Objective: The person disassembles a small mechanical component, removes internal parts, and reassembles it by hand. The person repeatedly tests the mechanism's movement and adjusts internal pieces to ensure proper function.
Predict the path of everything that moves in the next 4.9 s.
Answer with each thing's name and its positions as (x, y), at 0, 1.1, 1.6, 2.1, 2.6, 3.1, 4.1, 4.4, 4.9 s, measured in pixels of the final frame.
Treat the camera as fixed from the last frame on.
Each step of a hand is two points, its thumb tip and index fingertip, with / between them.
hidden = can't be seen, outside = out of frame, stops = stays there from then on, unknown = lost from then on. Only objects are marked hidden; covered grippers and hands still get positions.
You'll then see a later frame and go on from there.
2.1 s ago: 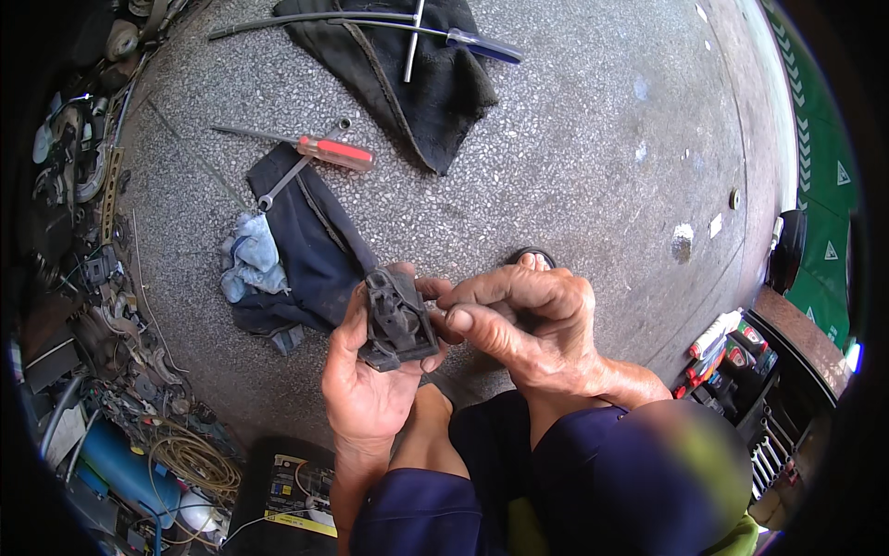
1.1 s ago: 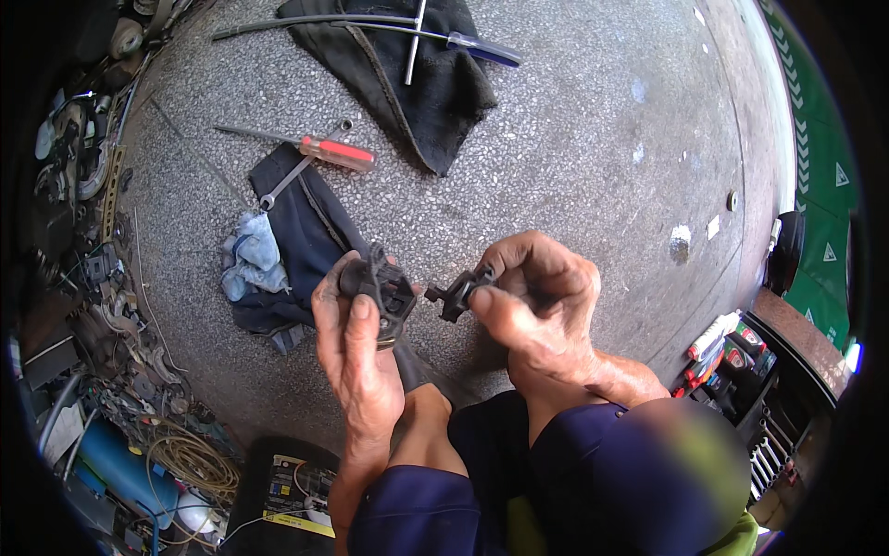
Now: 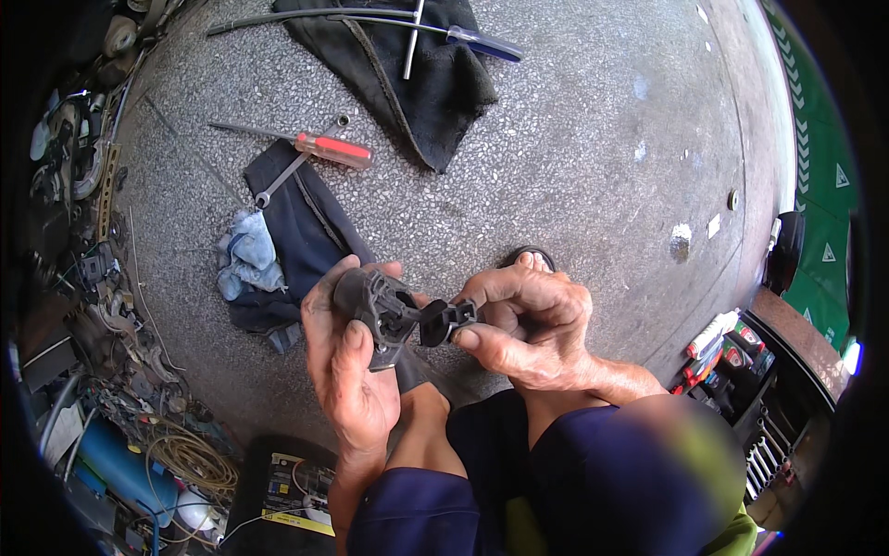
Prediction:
dark gray lock mechanism housing: (375, 311) (373, 304) (374, 306) (369, 304) (363, 301) (370, 306) (394, 311) (385, 306) (371, 299)
small black plastic connector insert: (446, 321) (459, 360) (438, 338) (441, 301) (420, 285) stops
left hand: (346, 323)/(344, 258) (333, 334)/(344, 263) (354, 318)/(345, 260) (327, 303)/(347, 263) (322, 301)/(351, 259) (337, 303)/(357, 263) (361, 318)/(363, 263) (375, 299)/(380, 256) (358, 297)/(363, 253)
right hand: (454, 340)/(464, 308) (470, 378)/(481, 339) (454, 358)/(468, 330) (444, 305)/(457, 294) (449, 257)/(464, 241) (451, 247)/(457, 242) (435, 339)/(436, 342) (425, 309)/(428, 307) (424, 323)/(425, 292)

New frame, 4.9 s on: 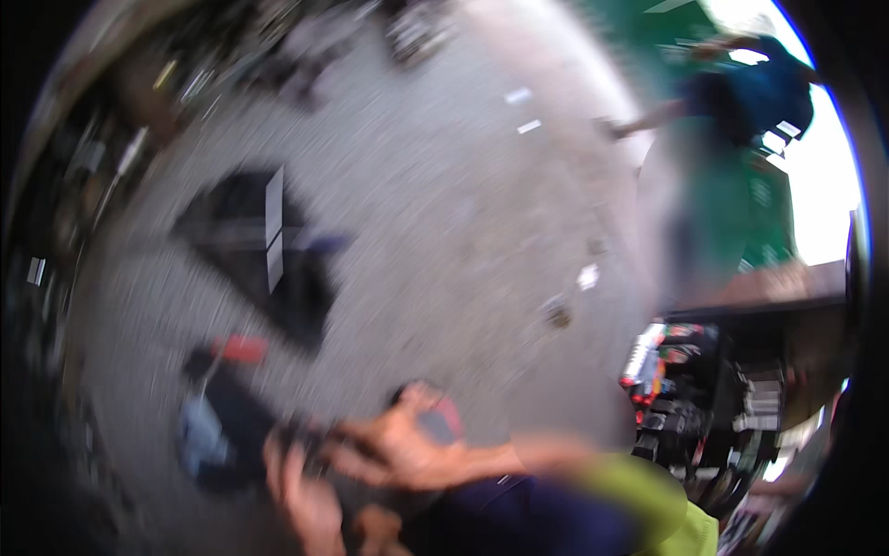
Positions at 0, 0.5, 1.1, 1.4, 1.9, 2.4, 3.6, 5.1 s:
dark gray lock mechanism housing: (301, 448) (321, 441) (278, 442) (294, 439) (298, 443) (303, 445) (302, 456) (305, 460)
small black plastic connector insert: (340, 432) (340, 432) (340, 432) (345, 421) (340, 451) (340, 449) (339, 460) (330, 461)
left hand: (292, 447)/(288, 417) (296, 443)/(321, 417) (255, 442)/(277, 419) (267, 439)/(290, 415) (270, 443)/(284, 419) (275, 448)/(288, 421) (329, 479)/(270, 426) (352, 473)/(274, 432)
right hand: (337, 456)/(333, 436) (341, 458)/(344, 441) (347, 413)/(357, 406) (342, 425)/(365, 420) (346, 457)/(355, 436) (345, 459)/(360, 439) (349, 476)/(355, 448) (347, 475)/(338, 452)

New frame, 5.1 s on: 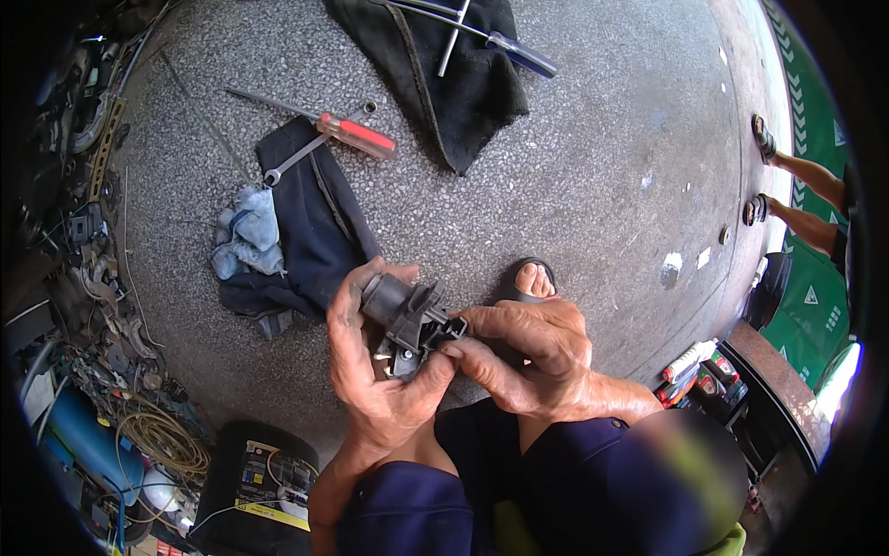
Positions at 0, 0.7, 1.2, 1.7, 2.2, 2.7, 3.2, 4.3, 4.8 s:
dark gray lock mechanism housing: (406, 318) (377, 328) (396, 339) (374, 311) (399, 320) (375, 340) (391, 367) (407, 290) (405, 307)
small black plastic connector insert: (444, 331) (404, 352) (435, 360) (429, 357) (423, 353) (417, 349) (443, 376) hidden (428, 331)
left hand: (471, 359)/(368, 262) (438, 374)/(349, 269) (464, 365)/(360, 272) (389, 350)/(385, 266) (407, 334)/(418, 286) (441, 367)/(338, 278) (458, 383)/(343, 301) (424, 301)/(396, 265) (449, 335)/(395, 272)
right hand: (453, 356)/(457, 320) (430, 378)/(432, 334) (447, 384)/(453, 334) (438, 364)/(422, 331) (423, 312)/(396, 300) (443, 376)/(429, 336) (467, 389)/(444, 355) (435, 318)/(428, 269) (447, 354)/(458, 297)

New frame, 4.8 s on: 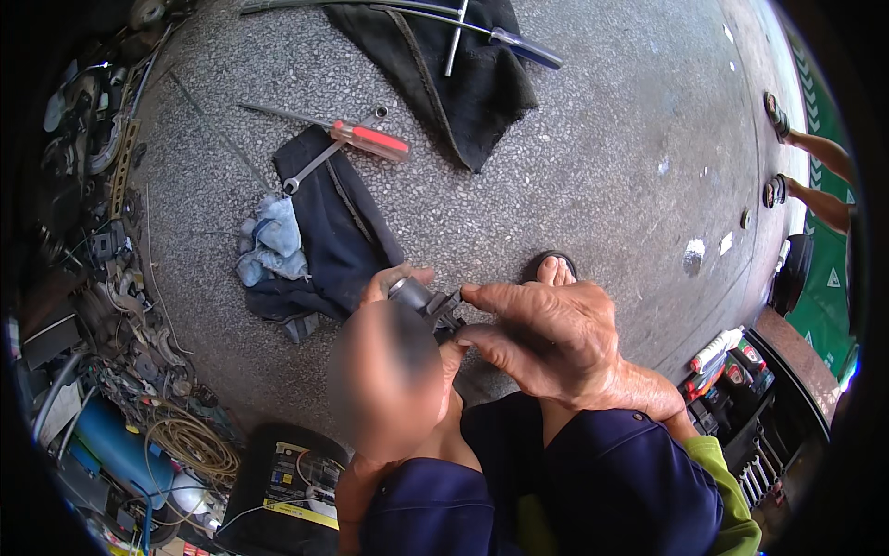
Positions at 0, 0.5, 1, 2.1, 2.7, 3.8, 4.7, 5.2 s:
dark gray lock mechanism housing: (424, 306) (418, 306) (396, 298) (400, 305) (403, 333) (413, 305) (404, 348) (402, 363)
small black plastic connector insert: (447, 328) (444, 316) hidden hidden (441, 333) hidden (446, 339) (446, 354)
tiny metal screw: hidden hidden (489, 253) (444, 307) (454, 336) hidden (457, 343) (457, 360)
left hand: (469, 332)/(413, 272) (456, 321)/(407, 264) (399, 297)/(400, 267) (439, 313)/(380, 263) (458, 344)/(369, 278) (444, 312)/(409, 277) (451, 353)/(351, 298) (446, 369)/(336, 318)
right hand: (466, 350)/(474, 294) (477, 272)/(472, 253) (494, 254)/(469, 244) (463, 326)/(451, 308) (462, 373)/(465, 345) (458, 326)/(451, 292) (464, 352)/(468, 319) (455, 365)/(469, 342)

